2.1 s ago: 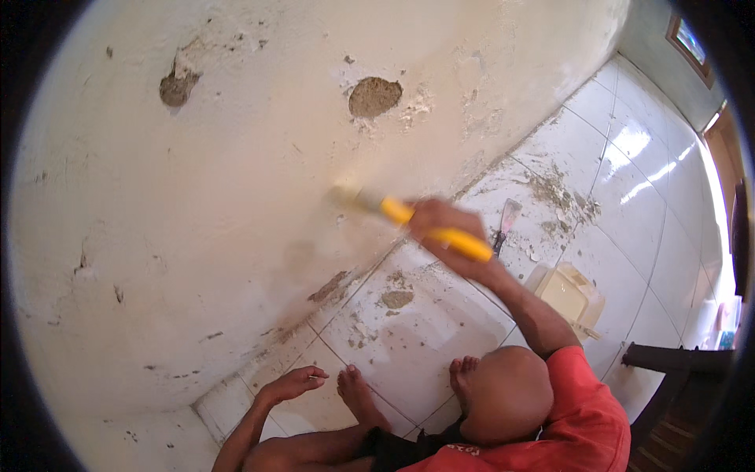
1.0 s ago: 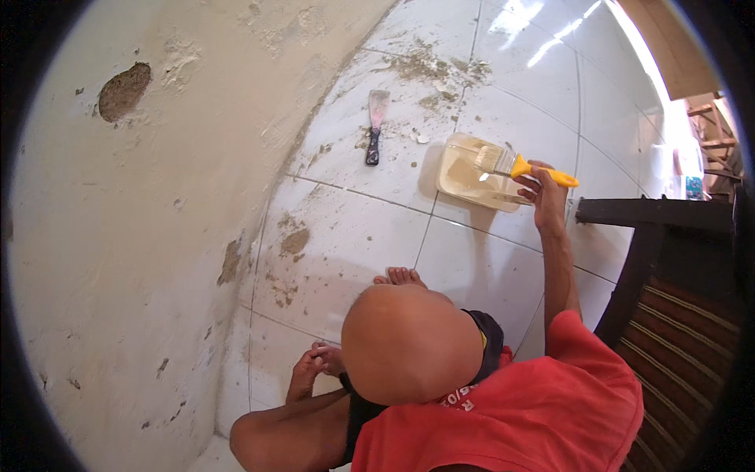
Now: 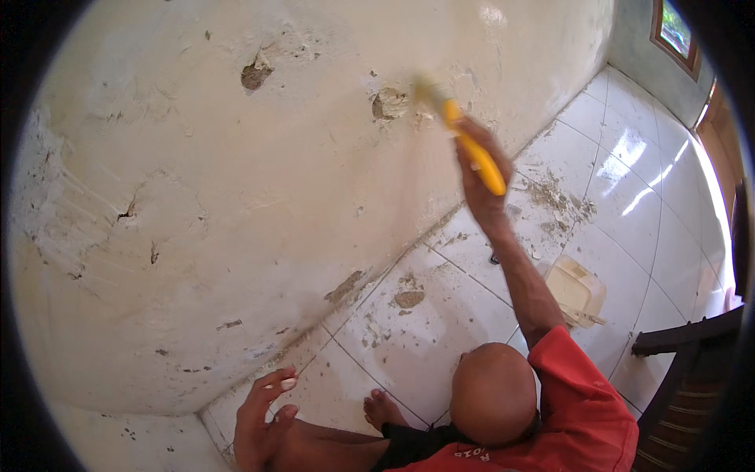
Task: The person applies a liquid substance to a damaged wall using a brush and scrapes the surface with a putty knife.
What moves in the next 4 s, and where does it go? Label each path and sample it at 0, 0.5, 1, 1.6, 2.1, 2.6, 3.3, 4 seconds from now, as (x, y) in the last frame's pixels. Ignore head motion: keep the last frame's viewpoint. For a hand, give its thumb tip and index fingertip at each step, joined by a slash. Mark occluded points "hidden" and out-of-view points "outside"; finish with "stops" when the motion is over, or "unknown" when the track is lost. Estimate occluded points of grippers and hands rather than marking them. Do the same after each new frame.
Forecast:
yellow-handled paint brush: (457, 124) (466, 108) (492, 120) (490, 69) (511, 45) (506, 34) (427, 90) (325, 275)
left hand: (289, 408)/(286, 381) (298, 394)/(294, 375) (298, 397)/(293, 376) (295, 395)/(293, 383) (302, 393)/(300, 380) (305, 396)/(302, 383) (303, 402)/(300, 389) (301, 401)/(300, 400)
right hand: (446, 147)/(447, 128) (459, 133)/(457, 114) (484, 137)/(485, 124) (485, 88)/(485, 73) (495, 60)/(497, 46) (490, 48)/(490, 35) (426, 119)/(422, 103) (352, 272)/(334, 261)

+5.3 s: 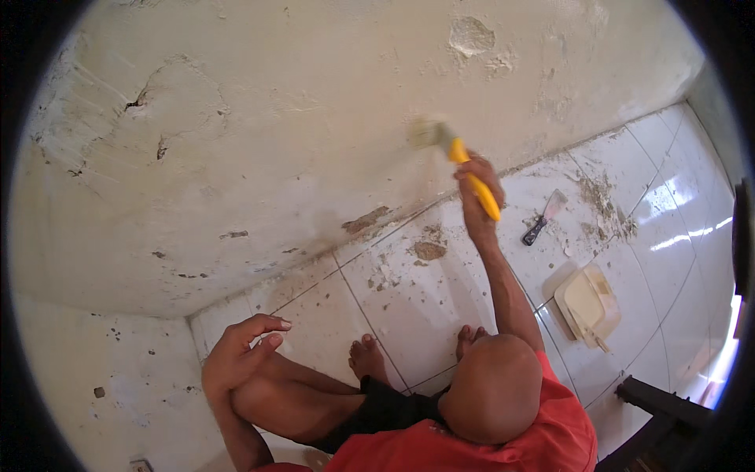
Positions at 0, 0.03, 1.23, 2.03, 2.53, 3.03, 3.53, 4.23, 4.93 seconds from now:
yellow-handled paint brush: (461, 159) (478, 158) (508, 171) (419, 223) (608, 297) (606, 306) (618, 331) outside hidden
left hand: (282, 337)/(288, 326) (280, 337)/(287, 327) (272, 336)/(281, 329) (280, 330)/(290, 319) (291, 321)/(294, 311) (288, 321)/(294, 308) (303, 311)/(307, 298) (297, 323)/(302, 309) (292, 324)/(297, 309)
right hand: (466, 178)/(463, 174) (478, 173)/(476, 168) (497, 184)/(499, 175) (416, 242)/(415, 232) (609, 297)/(610, 293) (605, 304)/(605, 299) (626, 339)/(624, 327) outside unknown

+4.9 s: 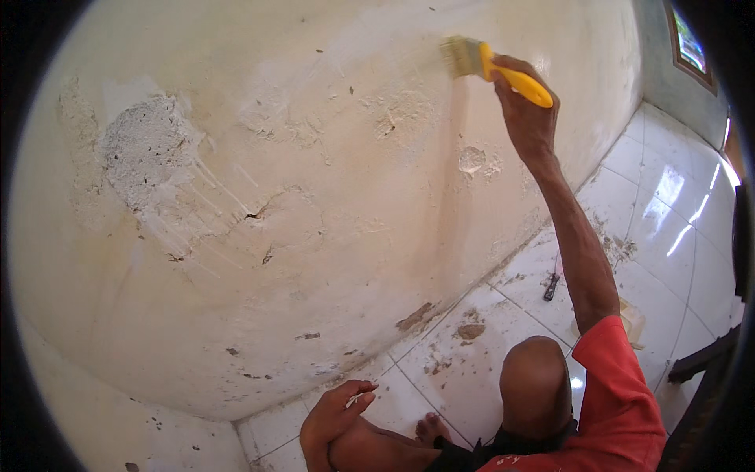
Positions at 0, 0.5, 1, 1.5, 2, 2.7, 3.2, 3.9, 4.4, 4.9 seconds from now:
yellow-handled paint brush: (494, 70) (412, 41) (293, 127) outside outside outside (502, 66) (572, 205) (610, 306) (632, 327)
left hand: (373, 397)/(373, 387) (375, 393)/(375, 383) (381, 386)/(382, 380) (375, 385)/(378, 380) (374, 402)/(382, 384) (376, 380)/(376, 376) (375, 379)/(377, 376) (370, 379)/(375, 375) (368, 377)/(374, 373) (366, 383)/(371, 379)
right hand: (493, 78)/(494, 63) (408, 51)/(408, 35) (301, 145)/(286, 128) (451, 10)/outside outside outside (508, 72)/(505, 63) (575, 203)/(572, 194) (608, 310)/(608, 306) (641, 327)/(639, 325)

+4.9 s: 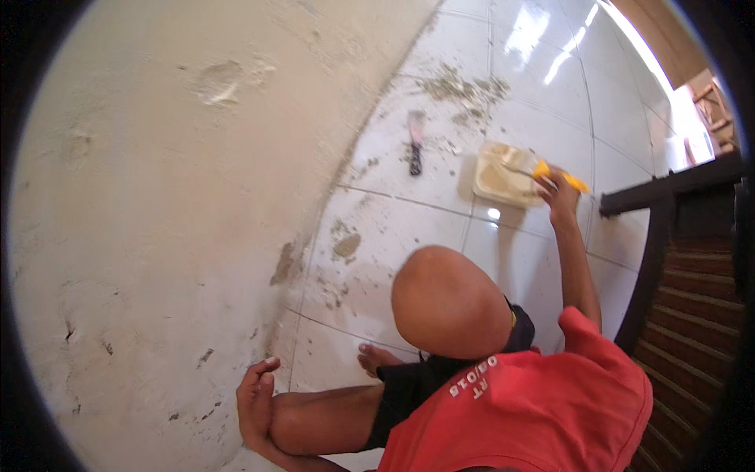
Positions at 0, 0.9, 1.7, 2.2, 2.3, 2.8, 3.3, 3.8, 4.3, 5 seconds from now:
yellow-handled paint brush: (544, 173) outside hidden hidden hidden hidden hidden hidden (182, 41) (157, 153)
right hand: (556, 173)/(552, 169) outside unknown

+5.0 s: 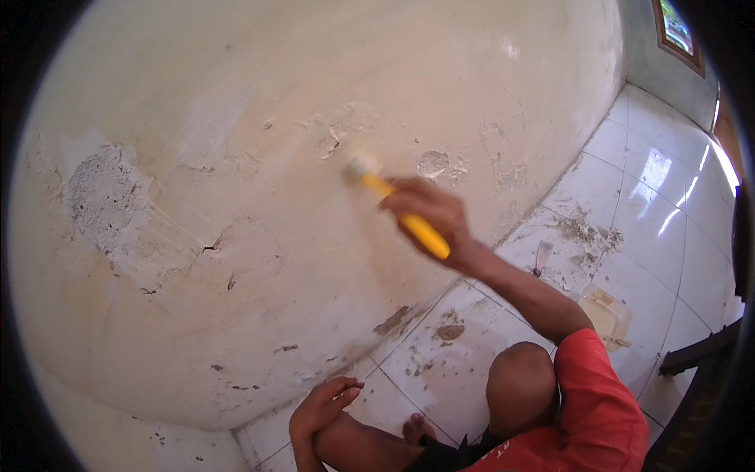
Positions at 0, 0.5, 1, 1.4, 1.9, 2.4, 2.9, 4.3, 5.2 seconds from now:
yellow-handled paint brush: (390, 199) (435, 170) (424, 172) (375, 185) (371, 294) (389, 325) (601, 274) (623, 328) (579, 320)
left hand: (356, 391)/(359, 387) (354, 398)/(357, 392) (352, 402)/(356, 395) (357, 403)/(361, 394) (358, 404)/(362, 395) (350, 406)/(355, 397) (343, 405)/(347, 399) (357, 395)/(363, 388) (355, 400)/(358, 392)
right hand: (399, 219)/(388, 206) (441, 193)/(427, 178) (420, 199)/(413, 192) (387, 200)/(379, 192) (387, 306)/(377, 300) (406, 330)/(391, 325) (602, 272)/(602, 268) (633, 349)/(626, 345) (583, 345)/(586, 329)

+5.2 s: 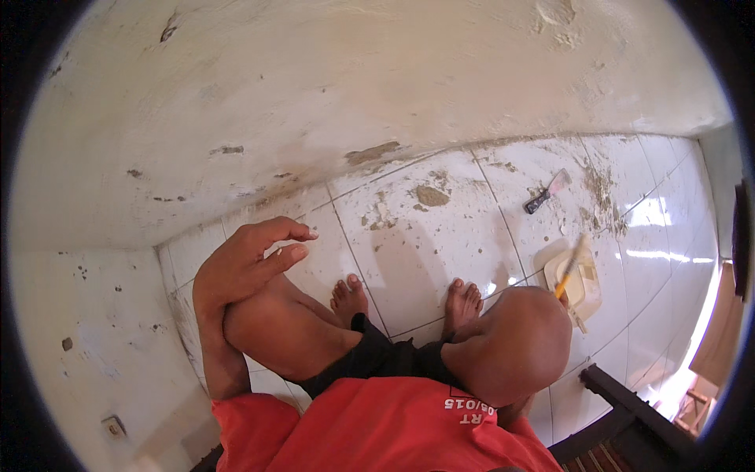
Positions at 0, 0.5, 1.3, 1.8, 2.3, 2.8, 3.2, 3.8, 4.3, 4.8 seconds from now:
yellow-handled paint brush: (565, 276) (405, 173) (469, 157) (427, 177) (401, 180) (429, 175) (386, 194) (579, 289) (587, 307) (577, 310)
left hand: (302, 252)/(308, 238) (330, 316)/(320, 284) (310, 330)/(292, 298) (315, 323)/(297, 291) (330, 316)/(314, 279) (321, 320)/(311, 285) (319, 316)/(306, 281) (382, 359)/(396, 296) (458, 353)/(472, 306) (325, 284)/(323, 250)
right hand: (556, 304)/(565, 289) (423, 194)/(420, 180) (464, 180)/(468, 167) (437, 196)/(439, 182) (409, 206)/(411, 188) (413, 198)/(423, 182) (399, 217)/(398, 199) (587, 306)/(585, 297) (591, 322)/(589, 317) (572, 323)/(568, 317)

